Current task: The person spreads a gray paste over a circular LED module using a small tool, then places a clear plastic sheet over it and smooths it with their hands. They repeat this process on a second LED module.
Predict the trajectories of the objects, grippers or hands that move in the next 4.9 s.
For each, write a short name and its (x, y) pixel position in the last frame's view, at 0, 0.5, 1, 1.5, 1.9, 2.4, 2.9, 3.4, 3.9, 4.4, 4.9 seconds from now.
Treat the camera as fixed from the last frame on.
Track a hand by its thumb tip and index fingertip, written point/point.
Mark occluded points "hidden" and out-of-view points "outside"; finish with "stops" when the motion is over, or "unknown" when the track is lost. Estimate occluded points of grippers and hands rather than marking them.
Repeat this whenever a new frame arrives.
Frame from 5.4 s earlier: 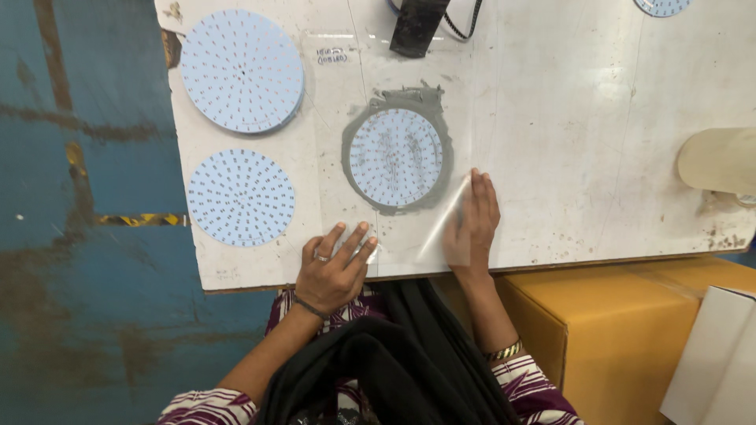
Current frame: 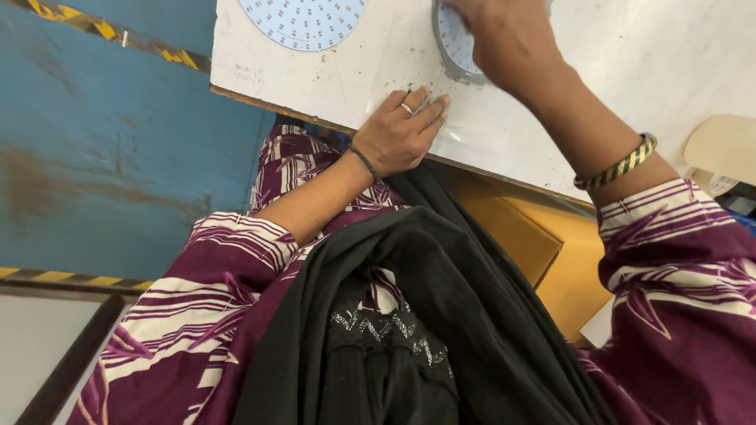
small dark scraper: hidden (464, 74) (495, 48) (524, 23) (489, 71) (507, 36) (459, 46) (477, 21) (452, 73) outside (475, 81)
clear plastic stencil sheet: (472, 47) (488, 30) (485, 30) (481, 33) (477, 42) (484, 22) (479, 27) stops
left hand: (427, 129)/(438, 112) (429, 130)/(439, 115) (428, 132)/(437, 117) (427, 131)/(438, 116) (425, 135)/(436, 117) (423, 146)/(433, 129) stops
right hand: (484, 24)/(470, 20) (482, 94)/(462, 72) unknown

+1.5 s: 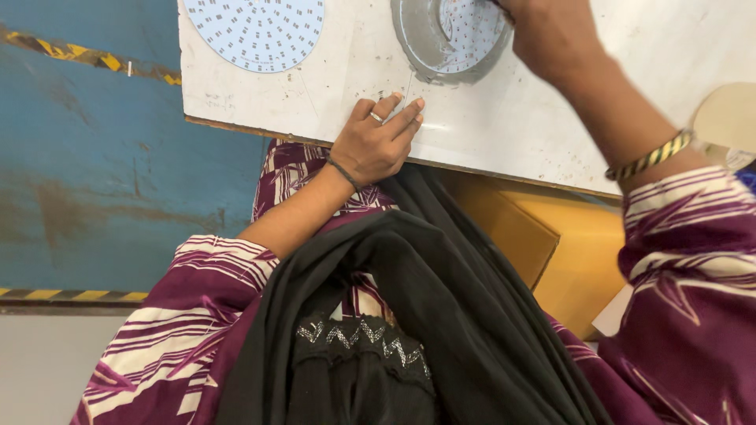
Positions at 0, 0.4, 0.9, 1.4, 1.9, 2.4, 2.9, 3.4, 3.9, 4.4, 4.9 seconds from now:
small dark scraper: (501, 7) (467, 63) (479, 25) (431, 41) (446, 12) (427, 70) outside (454, 74) outside (439, 90) outside
left hand: (406, 133)/(416, 116) (405, 136)/(415, 118) (404, 148)/(413, 130) stops
right hand: (510, 15)/(495, 10) (483, 76)/(469, 52) (495, 54)/(469, 25) (463, 51)/(429, 42) (479, 39)/(442, 16) (455, 80)/(428, 67) (495, 8)/(465, 1) (484, 90)/(453, 74) (488, 4)/outside (456, 118)/(439, 92) (478, 12)/(440, 7)

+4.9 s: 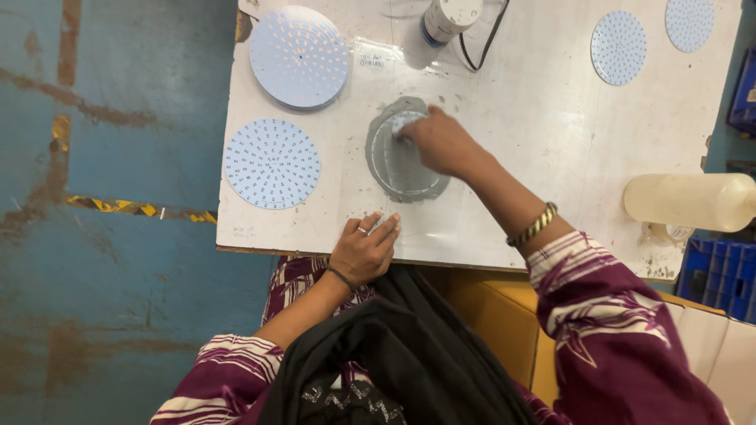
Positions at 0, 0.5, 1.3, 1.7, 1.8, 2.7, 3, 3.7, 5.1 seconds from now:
small dark scraper: (400, 133) (416, 196) (405, 111) (441, 158) (442, 170) (376, 128) (379, 183) (420, 120) (436, 200)
right hand: (428, 142)/(401, 142) (440, 199)/(416, 194) (439, 109)/(409, 117) (463, 158)/(440, 159) (464, 172)/(441, 169) (403, 135)/(385, 126) (402, 180)/(384, 174) (435, 125)/(416, 123) (454, 198)/(431, 189)

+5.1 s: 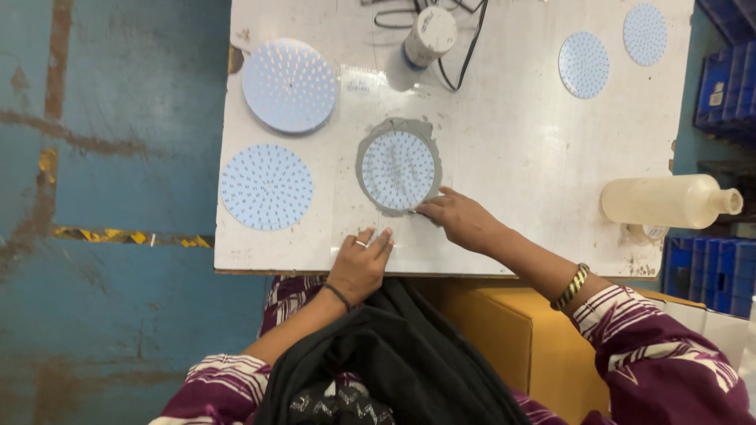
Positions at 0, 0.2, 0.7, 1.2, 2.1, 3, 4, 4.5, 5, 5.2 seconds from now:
small dark scraper: (423, 211) (432, 150) (435, 96) (412, 99) (412, 99) (412, 99) (412, 99) (412, 99) (412, 99) hidden
clear plastic stencil sheet: (398, 168) (403, 171) (415, 177) (427, 153) (456, 140) (444, 144) (415, 133) (402, 131) (394, 123) (393, 143)
round pale blue LED module: (398, 170) (398, 170) (398, 170) (398, 170) (523, 203) (557, 166) stops
round pale blue LED module: (289, 85) (289, 85) (289, 85) (289, 85) (289, 85) (289, 85) (287, 103) (280, 109) (278, 118) (340, 153)
left hand: (381, 258)/(389, 240) (384, 260)/(392, 243) (401, 264)/(402, 262) (426, 198)/(432, 194) (427, 164)/(423, 166) (430, 190)/(433, 188) (455, 182)/(443, 190) (450, 175)/(439, 185) (457, 170)/(446, 180) (457, 156)/(450, 165)
right hand: (442, 211)/(420, 204) (443, 156)/(434, 122) (434, 105)/(472, 36) (501, 194)/(490, 197) (465, 183)/(480, 170) (387, 220)/(395, 196) (321, 119)/(317, 114) (309, 118)/(299, 114) (303, 119)/(298, 116) (352, 184)/(364, 187)

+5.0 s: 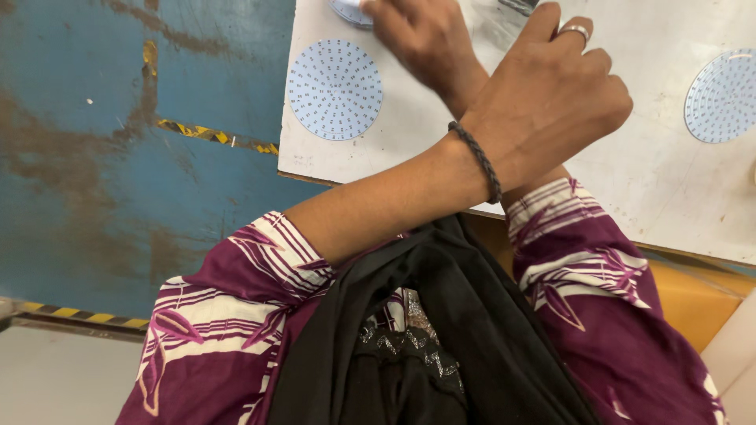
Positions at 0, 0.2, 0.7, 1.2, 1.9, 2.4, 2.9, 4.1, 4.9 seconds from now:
clear plastic stencil sheet: (502, 19) (493, 50) (478, 103) (474, 121) (473, 120) (469, 120) stops
round pale blue LED module: (352, 7) (422, 66) (480, 94) (469, 117) stops
left hand: (579, 92)/(561, 105) (584, 72)/(571, 84) (448, 171)/(454, 163) (423, 167)/(439, 156) (414, 180)/(434, 164) stops
right hand: (382, 14)/(376, 9) (428, 106)/(441, 111) (451, 152)/(447, 139) (484, 139)/(518, 108) (470, 129)/(505, 103) (478, 135)/(522, 110) (484, 137)/(519, 110) (489, 137)/(515, 114) (487, 133)/(524, 113)

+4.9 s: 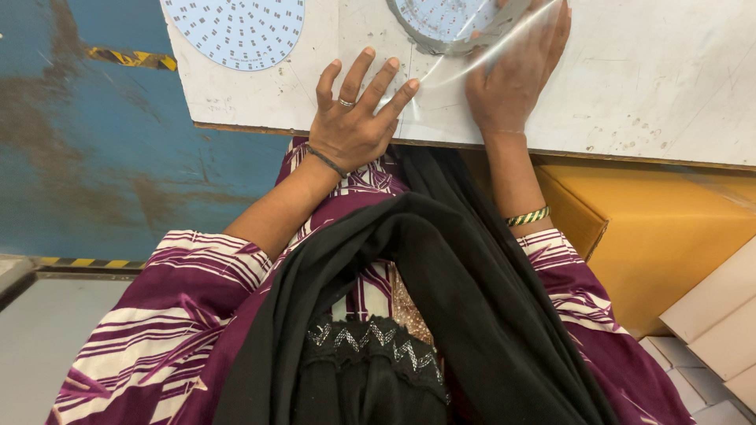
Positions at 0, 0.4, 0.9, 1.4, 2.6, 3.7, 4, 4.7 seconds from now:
clear plastic stencil sheet: (456, 19) (456, 20) (457, 19) (460, 7) outside (460, 7) (460, 4) outside
round pale blue LED module: (445, 12) (446, 13) (447, 12) outside outside (456, 0) outside outside
right hand: (485, 38)/(538, 1) (489, 43)/(535, 2) (492, 46)/(534, 2) (479, 40)/(516, 1) (498, 17)/outside (511, 0)/outside (510, 2)/outside (503, 3)/outside

